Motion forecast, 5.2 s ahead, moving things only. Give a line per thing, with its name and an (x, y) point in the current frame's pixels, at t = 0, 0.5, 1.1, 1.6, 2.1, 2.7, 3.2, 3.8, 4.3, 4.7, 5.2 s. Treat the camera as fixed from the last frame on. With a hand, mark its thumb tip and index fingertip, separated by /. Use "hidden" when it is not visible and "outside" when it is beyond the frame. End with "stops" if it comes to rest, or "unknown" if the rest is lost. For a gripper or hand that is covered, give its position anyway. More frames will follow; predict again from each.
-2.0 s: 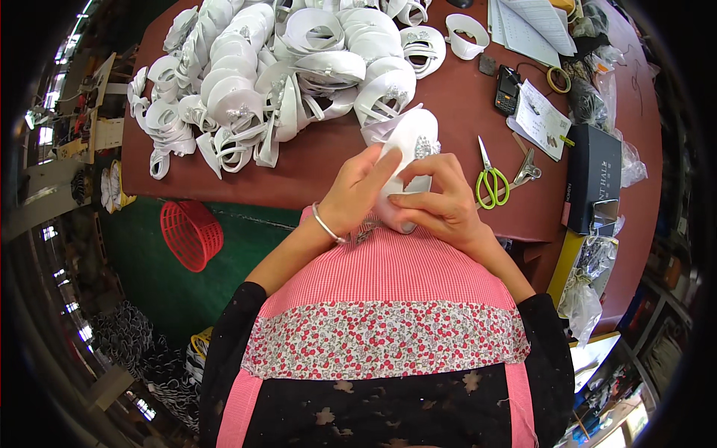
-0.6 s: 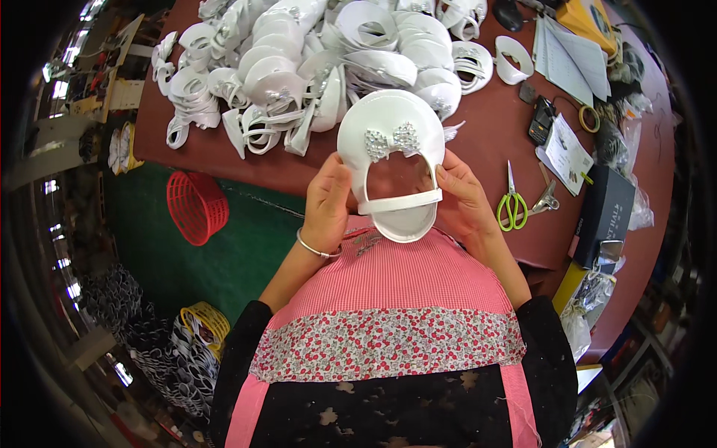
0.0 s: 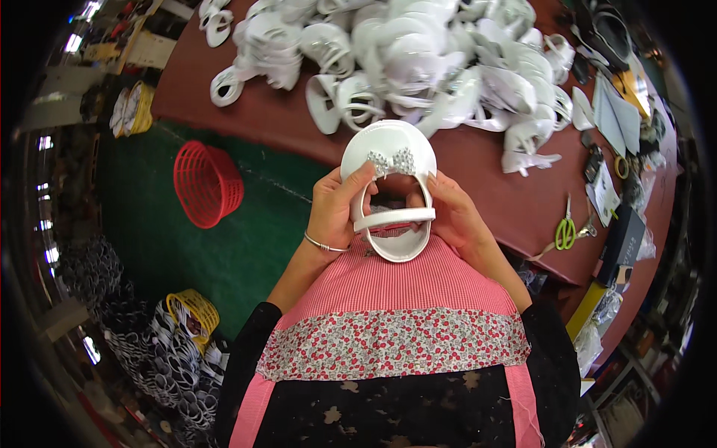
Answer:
white shoe upper with rhinestone bow: (389, 185) (264, 172) (199, 132) (195, 81) (194, 76) (194, 76) (194, 76) hidden hidden hidden hidden
white shoe upper with rhinestone bow: hidden (221, 87) (221, 87) (240, 96) (221, 87) (194, 83) (196, 84) (180, 70) (180, 70) (180, 70) hidden
white shoe upper with rhinestone bow: hidden hidden hidden hidden (183, 64) (183, 64) (183, 64) (227, 91) (213, 89) (186, 76) (188, 72)
left hand: (361, 165)/(371, 175) (242, 184)/(258, 173) (208, 154)/(199, 148) (197, 102)/(194, 98) (211, 91)/(224, 100) (192, 82)/(202, 86) (185, 109)/(186, 98) (210, 111)/(209, 101) (202, 107)/(204, 101) (177, 90)/(180, 84) (187, 85)/(187, 81)
right hand: (433, 179)/(405, 174) (288, 146)/(274, 150) (234, 120)/(236, 120) (254, 114)/(265, 110) (231, 118)/(240, 115) (189, 91)/(194, 89) (208, 94)/(213, 92) (250, 98)/(254, 110) (240, 94)/(238, 100) (226, 77)/(226, 83) (214, 80)/(214, 77)

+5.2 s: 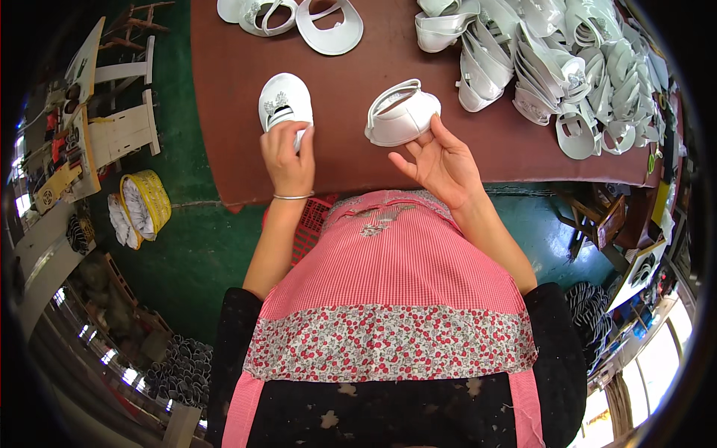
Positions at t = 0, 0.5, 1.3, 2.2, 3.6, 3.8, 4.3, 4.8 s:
white shoe upper with rhinestone bow: (286, 108) (274, 88) hidden hidden hidden hidden hidden hidden
white shoe upper with rhinestone bow: (401, 114) (296, 123) (263, 131) (273, 114) (273, 114) hidden hidden hidden
white shoe upper with strap: (329, 24) (329, 24) (334, 5) (334, 63) hidden hidden hidden hidden
left hand: (313, 132)/(309, 124) (315, 159)/(309, 152) (282, 162)/(269, 154) (294, 237)/(273, 233) (216, 289)/(219, 291) (215, 288)/(219, 290) (163, 309)/(164, 309) (133, 289)/(135, 289)
right hand: (438, 116)/(412, 107) (413, 137)/(408, 137) outside (361, 81)/(359, 63) (157, 201)/(162, 197) (125, 235)/(127, 233) (141, 229)/(143, 225) (104, 239)/(106, 237)

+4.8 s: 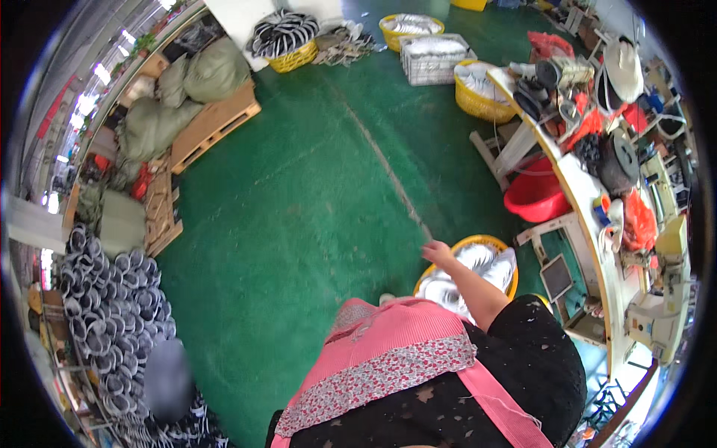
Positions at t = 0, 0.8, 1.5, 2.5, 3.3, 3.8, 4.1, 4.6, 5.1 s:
yellow basket of white shoe uppers: (484, 92) (484, 92) (484, 92) (434, 96) (394, 161) (379, 205) (389, 190) (406, 170) (406, 170)
white crate of white shoe uppers: (436, 58) (436, 58) (436, 58) (415, 62) (396, 87) (384, 120) (380, 135) (383, 134) (394, 150)
left hand: (321, 344)/(319, 343) (280, 78)/(280, 78) (403, 65)/(411, 62) (376, 83)/(383, 77) (375, 110)/(387, 107) (343, 158)/(361, 155) (327, 172)/(350, 174) (363, 111)/(371, 101) (381, 117)/(381, 120)
right hand: (423, 248)/(424, 251) (433, 160)/(432, 165) (456, 96)/(466, 96) (398, 114)/(411, 115) (375, 227)/(392, 226) (312, 247)/(309, 250) (334, 240)/(335, 239) (320, 173)/(322, 166) (350, 174)/(346, 178)

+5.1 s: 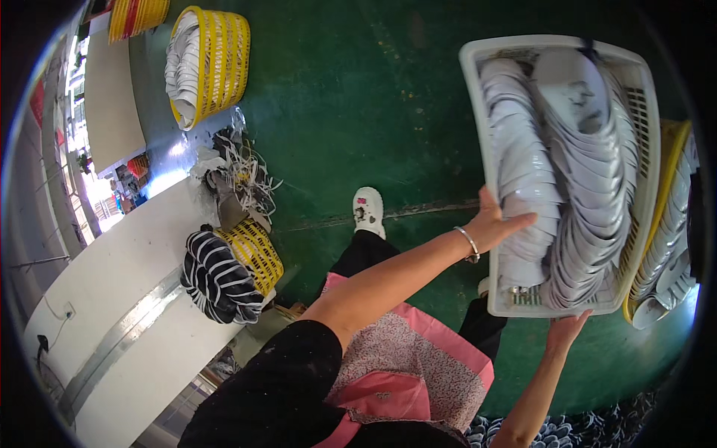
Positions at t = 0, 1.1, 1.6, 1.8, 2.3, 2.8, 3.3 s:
white crate of white shoe uppers: (562, 174) (560, 171) (578, 184) stops
yellow basket of white shoe uppers: (207, 65) (209, 82) (250, 93) (269, 110) (393, 189) (377, 202) (353, 279)
left hand: (529, 216)/(494, 185) (221, 100)/(210, 93) (286, 116)/(275, 103) (322, 167)/(315, 152) (354, 292)/(352, 286) (290, 219)/(297, 217) (236, 240)/(253, 229)
right hand: (595, 314)/(575, 297) (532, 166)/(553, 148) (509, 157)/(533, 136) (508, 154)/(533, 132) (478, 141)/(510, 120) (473, 166)/(507, 161) (491, 316)/(484, 321)

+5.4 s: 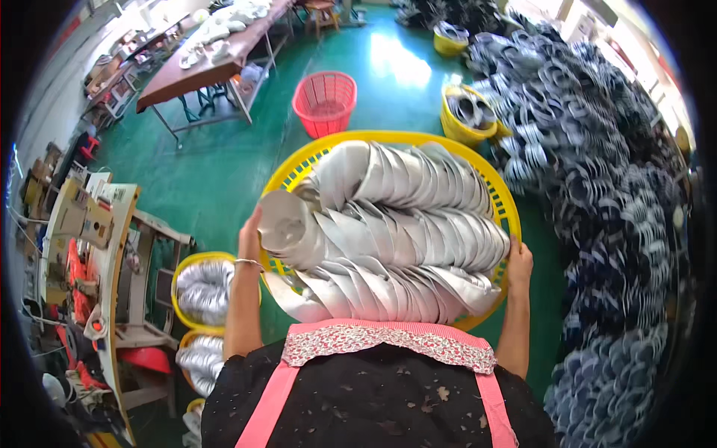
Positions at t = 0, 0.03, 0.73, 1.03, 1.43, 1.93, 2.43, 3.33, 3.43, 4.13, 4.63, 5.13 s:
yellow basket of white shoe uppers: (388, 232) (388, 223) (382, 72) (370, 51) (356, 27) (338, 14) (324, 6) (323, 21) (324, 20) (307, 1) stops
left hand: (255, 207)/(266, 208) (262, 197)/(270, 201) (318, 57)/(318, 67) (311, 45)/(313, 54) (316, 12)/(316, 19) (299, 8)/(302, 13) outside/(296, 2) (288, 13)/(287, 15) (288, 19)/(285, 20) (261, 34)/(243, 36) (259, 28)/(242, 28) (242, 23)/(227, 22)
right hand: (514, 237)/(509, 252) (510, 225)/(506, 240) (455, 75)/(456, 86) (424, 41)/(428, 49) (408, 29)/(408, 35) (373, 6)/(375, 11) (358, 3)/(358, 6) (352, 6)/(354, 11) (352, 6)/(357, 7) (265, 22)/(266, 25) (251, 21)/(251, 27) (236, 19)/(238, 24)

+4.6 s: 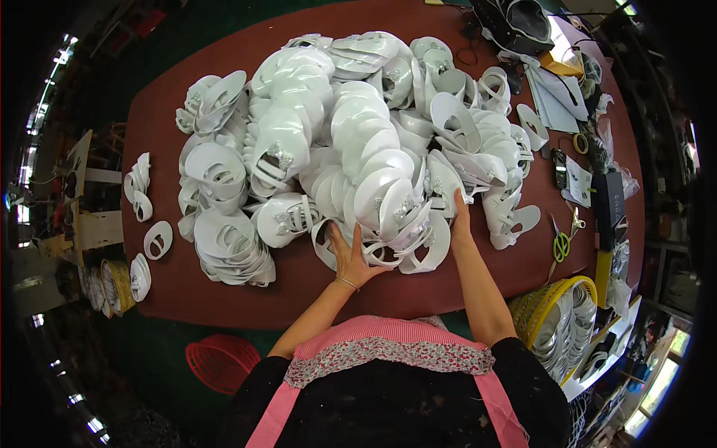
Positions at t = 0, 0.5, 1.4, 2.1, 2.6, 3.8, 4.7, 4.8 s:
pile of white shoe uppers: (358, 157) (380, 133) (365, 136) (350, 142) stops
white shoe upper with rhinestone bow: hidden (398, 196) (372, 223) (362, 247) (408, 282) hidden (467, 303) (467, 303)
white shoe upper with rhinestone bow: (426, 246) (426, 246) (426, 246) (410, 252) (445, 271) (515, 309) (501, 301) (500, 302)
left hand: (389, 269)/(357, 222) (417, 176)/(390, 112) (368, 200)/(369, 156) (356, 248)/(347, 237) (397, 291)/(399, 296) (503, 299)/(501, 288) (482, 298)/(489, 291) (486, 301)/(490, 293)
right hand: (459, 190)/(449, 185) (467, 109)/(468, 113) (451, 174)/(458, 148) (428, 249)/(415, 238) (473, 283)/(456, 273) (540, 297)/(531, 291) (533, 283)/(520, 283) (533, 284)/(519, 287)

